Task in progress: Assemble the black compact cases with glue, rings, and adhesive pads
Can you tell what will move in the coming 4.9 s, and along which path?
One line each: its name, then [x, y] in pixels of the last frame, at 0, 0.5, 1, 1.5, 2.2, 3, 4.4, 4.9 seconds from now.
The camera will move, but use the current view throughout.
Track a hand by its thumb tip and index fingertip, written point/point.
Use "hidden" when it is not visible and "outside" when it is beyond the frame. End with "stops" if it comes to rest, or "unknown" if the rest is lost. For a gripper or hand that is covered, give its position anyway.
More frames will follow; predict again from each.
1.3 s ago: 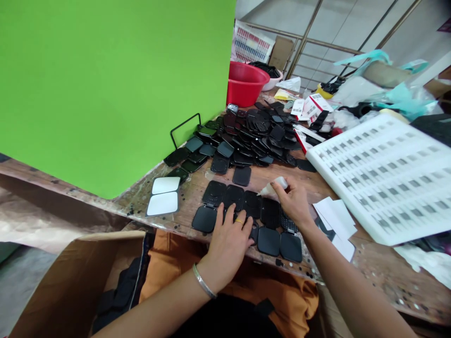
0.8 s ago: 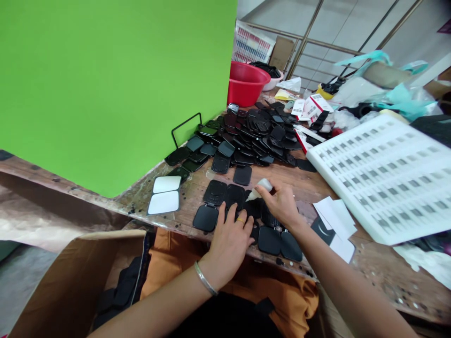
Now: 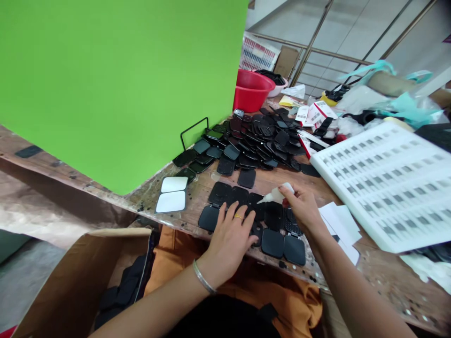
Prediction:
small white glue bottle: [278, 194] [260, 182] [259, 184] [243, 181] [256, 186] [238, 178] [323, 215] [415, 268]
left hand: [255, 235]/[255, 213] [241, 232]/[239, 214] [241, 232]/[239, 213] [241, 233]/[238, 215] [230, 223]/[231, 205] [222, 223]/[220, 207] [233, 216]/[233, 200] [263, 232]/[269, 221]
right hand: [279, 186]/[279, 194] [260, 175]/[260, 180] [257, 181]/[260, 187] [240, 179]/[246, 184] [256, 177]/[256, 183] [234, 175]/[239, 179] [326, 229]/[319, 213] [401, 261]/[412, 265]

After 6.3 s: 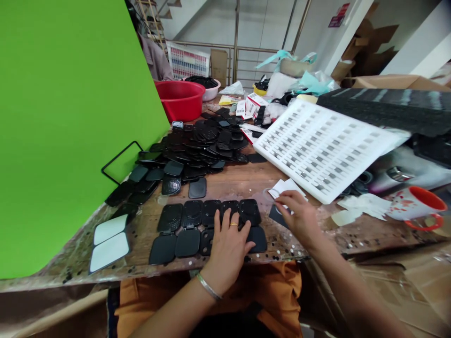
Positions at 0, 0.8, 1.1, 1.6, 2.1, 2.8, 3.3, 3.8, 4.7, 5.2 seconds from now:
thin silver ring: [273, 194] [249, 209] stops
thin silver ring: hidden hidden hidden hidden [240, 204] [231, 209] stops
left hand: [253, 242]/[251, 222] [253, 242]/[251, 221] [251, 239]/[251, 221] [252, 241]/[251, 222] [237, 245]/[234, 226] [238, 245]/[233, 226] [236, 241]/[232, 225] [239, 243]/[233, 226] [221, 251]/[214, 229] [221, 251]/[214, 228]
right hand: [281, 203]/[276, 201] [263, 211]/[258, 210] [316, 187]/[313, 184] [327, 183]/[325, 183] [250, 206]/[244, 207] [262, 203]/[257, 201] [327, 180]/[324, 181] [329, 178]/[328, 181] [214, 214]/[214, 218] [220, 216]/[215, 215]

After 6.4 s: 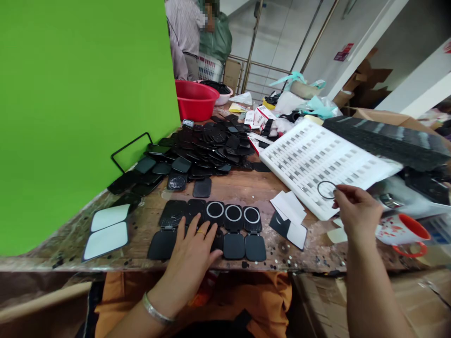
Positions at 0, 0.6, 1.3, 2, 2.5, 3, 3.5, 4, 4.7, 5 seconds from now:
thin silver ring: [327, 190] [199, 206] stops
thin silver ring: hidden hidden hidden hidden [269, 191] [173, 211] [172, 214] [174, 210] stops
black adhesive pad sheet with white backing: [292, 207] [292, 207] [292, 207] [292, 207] [292, 207] [292, 207] [292, 207] [292, 207] [293, 205] [301, 201]
left hand: [218, 247]/[217, 226] [198, 250]/[196, 230] [197, 249]/[196, 229] [194, 242]/[194, 226] [180, 244]/[179, 223] [170, 249]/[172, 231] [172, 248]/[172, 230] [176, 243]/[175, 226] [209, 247]/[213, 242] [218, 254]/[224, 252]
right hand: [335, 191]/[336, 187] [207, 210]/[204, 213] [216, 213]/[213, 210] [335, 192]/[332, 193] [277, 191]/[278, 192] [177, 216]/[177, 221] [177, 218]/[176, 222] [236, 218]/[233, 220] [294, 219]/[297, 222] [320, 211]/[317, 210]

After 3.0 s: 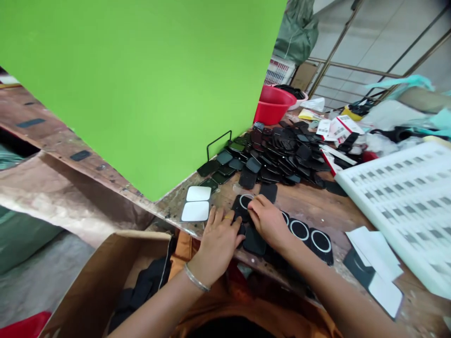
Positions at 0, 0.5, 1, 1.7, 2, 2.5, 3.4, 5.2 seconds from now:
black adhesive pad sheet with white backing: [382, 253] [382, 253] [382, 253] [380, 245] [404, 246] [334, 237] [289, 264] [379, 290]
left hand: [241, 235]/[243, 219] [242, 235]/[243, 219] [248, 232]/[248, 216] [283, 251]/[285, 248] [296, 263]/[300, 264] [321, 271]/[307, 241] [289, 257]/[291, 244] [372, 273]/[365, 252]
right hand: [251, 208]/[249, 212] [247, 210]/[243, 212] [311, 233]/[305, 234] [380, 263]/[382, 268] [449, 275]/[438, 270] [365, 262]/[354, 257] [300, 252]/[294, 245] unknown

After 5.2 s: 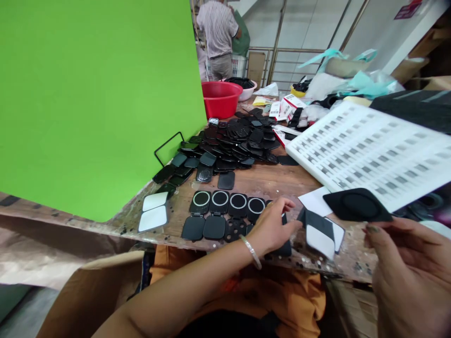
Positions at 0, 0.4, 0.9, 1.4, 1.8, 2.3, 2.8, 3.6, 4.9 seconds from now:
thin silver ring: [201, 198] [201, 198] [193, 199] [215, 225] hidden hidden hidden hidden [241, 224]
black hinged compact case: [197, 215] [198, 215] [189, 216] [200, 248] [214, 258] [216, 258] [218, 258] [219, 255] [224, 256]
black adhesive pad with embossed circle: hidden [306, 209] [262, 219] [229, 228] [229, 238] [229, 239] [231, 239] stops
left hand: [301, 225]/[296, 210] [205, 219]/[197, 207] [189, 220]/[179, 202] [198, 241]/[208, 230] [214, 249]/[225, 238] [218, 248]/[228, 239] [220, 248]/[229, 239] [222, 241]/[229, 234] [225, 244]/[232, 232]

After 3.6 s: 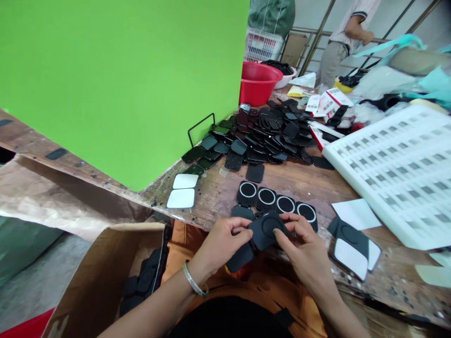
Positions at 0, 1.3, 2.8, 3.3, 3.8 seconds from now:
black hinged compact case: [250, 245] [256, 248] [131, 268] hidden hidden
black adhesive pad sheet with white backing: [352, 249] [352, 249] [352, 249] [361, 238] [367, 230]
black adhesive pad with embossed circle: [268, 230] [268, 231] [149, 246] hidden hidden
left hand: [257, 233]/[261, 227] [261, 236]/[266, 226] [151, 245]/[152, 253] unknown
right hand: [277, 229]/[280, 238] [284, 237]/[283, 223] unknown

